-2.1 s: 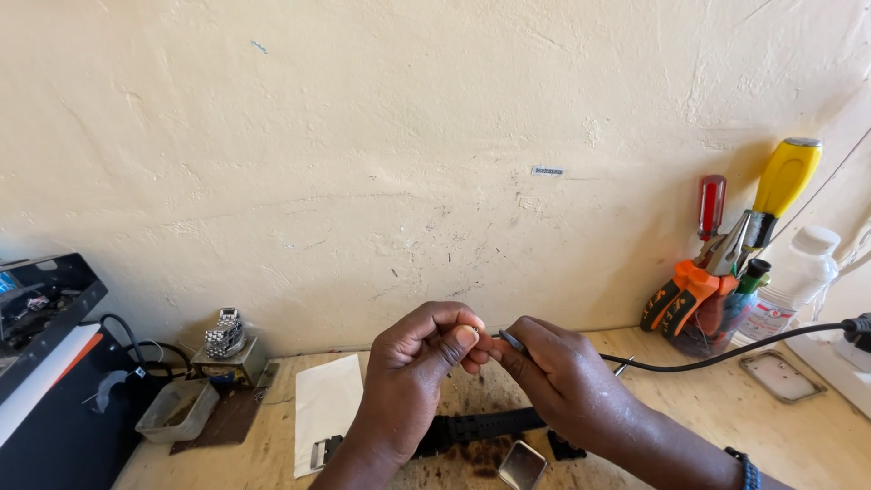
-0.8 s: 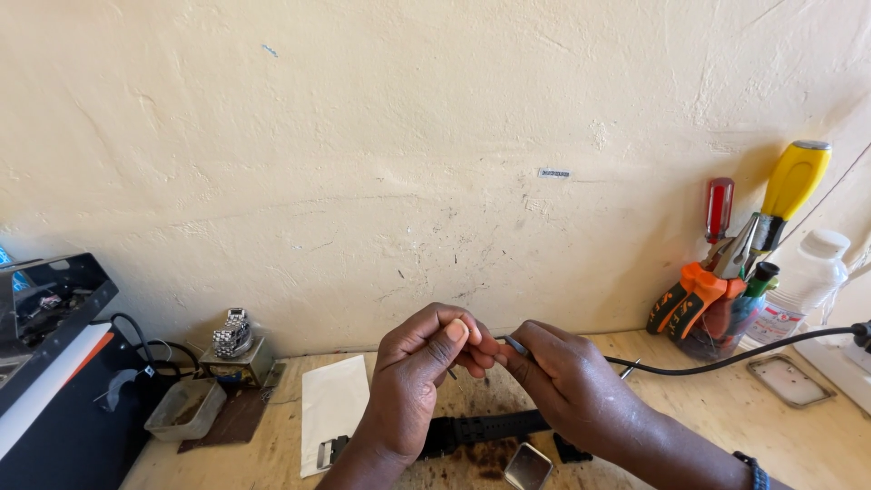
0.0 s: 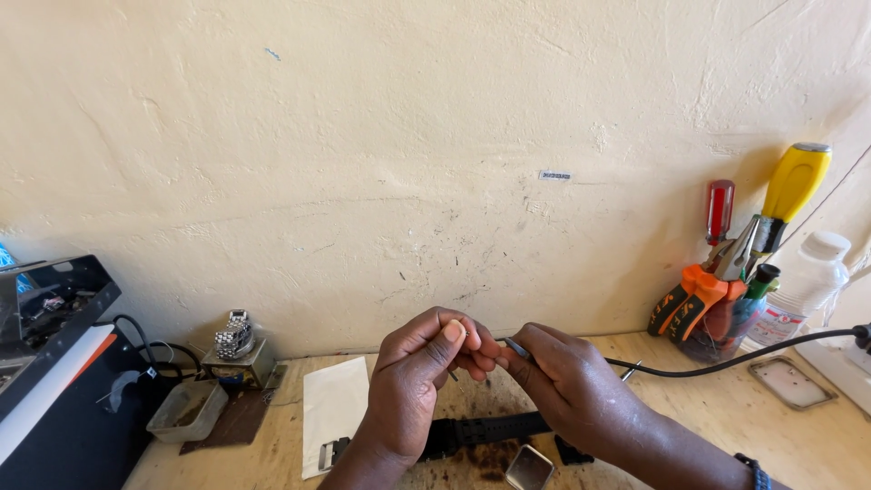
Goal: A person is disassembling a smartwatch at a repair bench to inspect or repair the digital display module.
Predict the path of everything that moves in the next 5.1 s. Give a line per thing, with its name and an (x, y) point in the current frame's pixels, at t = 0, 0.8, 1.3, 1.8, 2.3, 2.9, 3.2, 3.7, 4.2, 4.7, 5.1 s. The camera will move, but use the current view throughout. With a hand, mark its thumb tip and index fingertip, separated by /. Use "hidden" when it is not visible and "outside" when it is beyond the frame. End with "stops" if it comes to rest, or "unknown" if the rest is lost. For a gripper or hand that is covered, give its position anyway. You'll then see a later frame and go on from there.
small gray-handled cutting pliers: (516, 347) (517, 351) (543, 347) (545, 350) (540, 355) (541, 361) (541, 361) (540, 364) (540, 364) (528, 358) (521, 362)
tiny metal watch stem: hidden hidden (493, 350) (495, 355) (497, 364) (504, 353) (498, 348) (496, 349) (495, 350) (434, 315) (445, 323)
left hand: (457, 327)/(479, 350) (464, 327)/(482, 350) (482, 341)/(492, 374) (486, 347)/(494, 371) (492, 354)/(498, 377) (502, 351)/(508, 364) (493, 345)/(507, 364) (490, 345)/(503, 363) (486, 343)/(505, 367) (424, 312)/(435, 327) (427, 321)/(423, 325)
right hand: (501, 353)/(526, 375) (502, 357)/(526, 375) (498, 361)/(498, 352) (501, 362)/(499, 358) (502, 364)/(507, 373) (512, 354)/(516, 355) (510, 355)/(509, 355) (507, 357)/(501, 357) (503, 358)/(498, 354) (519, 368)/(526, 361) (480, 370)/(474, 374)

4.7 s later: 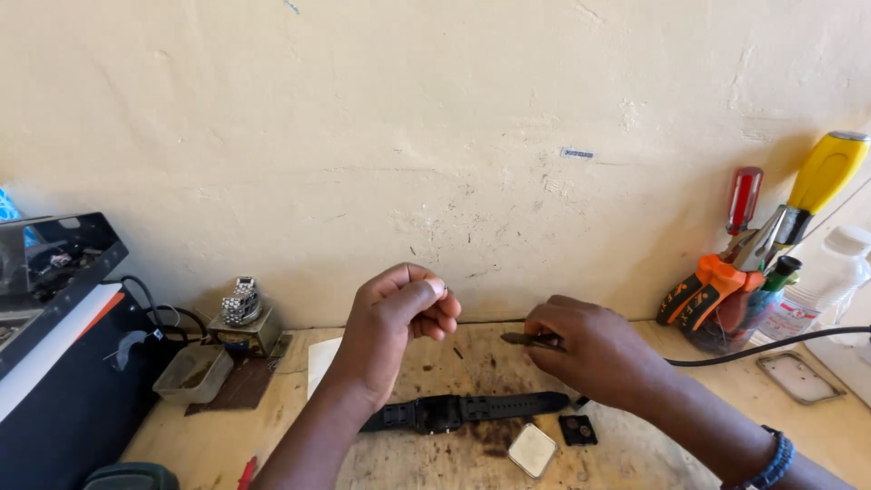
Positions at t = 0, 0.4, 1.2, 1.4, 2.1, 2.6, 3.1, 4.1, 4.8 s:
small gray-handled cutting pliers: (536, 340) (530, 344) (513, 353) stops
tiny metal watch stem: (446, 291) (456, 300) (476, 316) (480, 320) (483, 316) (484, 310) (482, 320) (456, 350) hidden
left hand: (437, 288)/(447, 304) (438, 297)/(434, 302) (454, 304)/(447, 288) (469, 312)/(466, 303) (471, 313)/(470, 299) (473, 311)/(485, 292) (470, 307)/(483, 302) (447, 322)/(461, 326) (437, 361)/(449, 365)
right hand: (526, 351)/(534, 344) (487, 350)/(481, 354) (490, 328)/(490, 329) (494, 319)/(493, 318) (491, 319)/(490, 311) (494, 312)/(492, 314) (491, 316)/(500, 298) (490, 372)/(486, 375) (485, 380)/(493, 390)

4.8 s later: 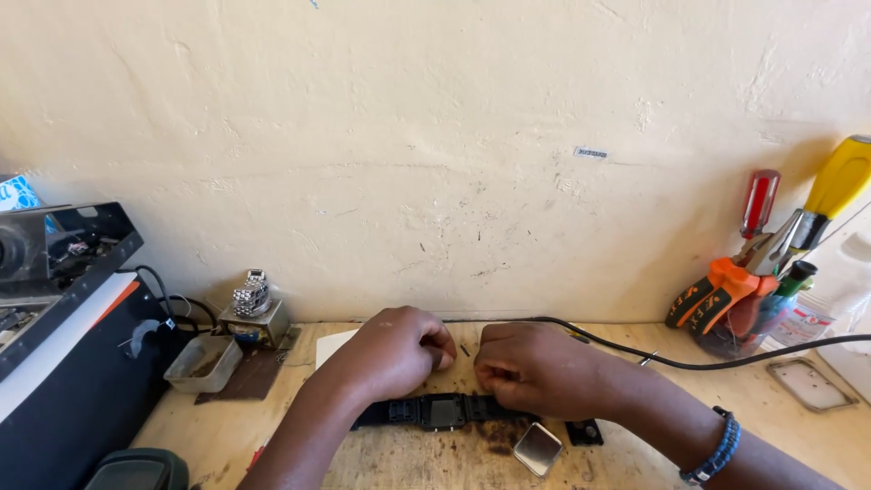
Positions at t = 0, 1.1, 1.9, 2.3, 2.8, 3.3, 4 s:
left hand: (443, 359)/(455, 363) (446, 422)/(443, 402) (444, 418)/(445, 410) (444, 418)/(444, 411) (451, 401)/(452, 401) (443, 388)/(445, 393) (433, 385)/(442, 394)
right hand: (491, 380)/(499, 389) (505, 364)/(511, 376) (517, 367)/(505, 370) (498, 367)/(493, 374) (517, 324)/(517, 330) (474, 379)/(470, 394) (467, 390)/(470, 401)

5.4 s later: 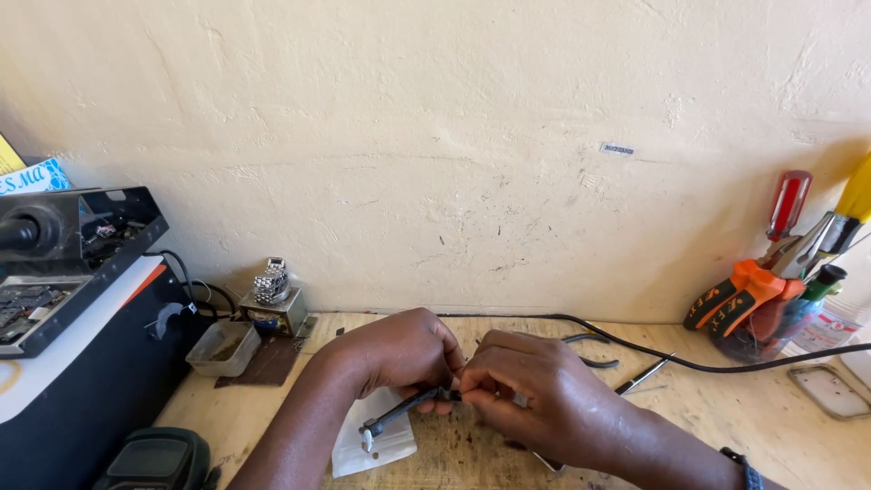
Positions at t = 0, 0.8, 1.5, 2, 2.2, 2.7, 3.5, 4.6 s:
black smartwatch with strap: (446, 395) (446, 396) (465, 398) (465, 400) (465, 397) (463, 391) (445, 394) (449, 397)
left hand: (440, 377)/(461, 393) (439, 378)/(464, 395) (449, 387)/(466, 397) (454, 391)/(461, 398) (449, 386)/(466, 397) (446, 378)/(461, 393) (438, 374)/(466, 398) (437, 375)/(467, 399)
right hand: (466, 389)/(469, 396) (462, 392)/(465, 396) (492, 348)/(495, 359) (473, 358)/(474, 365) (491, 339)/(495, 347) (495, 373)/(469, 375) (465, 396)/(455, 397) (470, 399)/(459, 397)

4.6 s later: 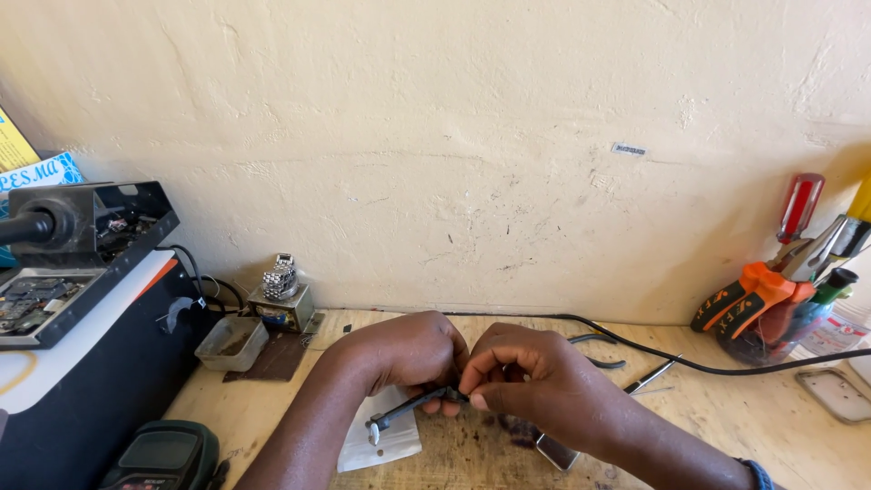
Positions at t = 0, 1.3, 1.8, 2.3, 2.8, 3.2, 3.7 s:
black smartwatch with strap: (455, 395) (465, 362) (468, 358) (469, 358) (471, 360) (467, 361) (470, 353)
left hand: (444, 373)/(473, 397) (467, 342)/(469, 349) (467, 342)/(470, 346) (467, 342)/(472, 346) (472, 345)/(473, 350) (474, 345)/(473, 347) (484, 325)/(478, 335)
right hand: (476, 397)/(465, 395) (486, 373)/(487, 379) (492, 376)/(492, 379) (494, 374)/(495, 376) (492, 375)/(496, 374) (486, 374)/(483, 364) (487, 371)/(483, 366)

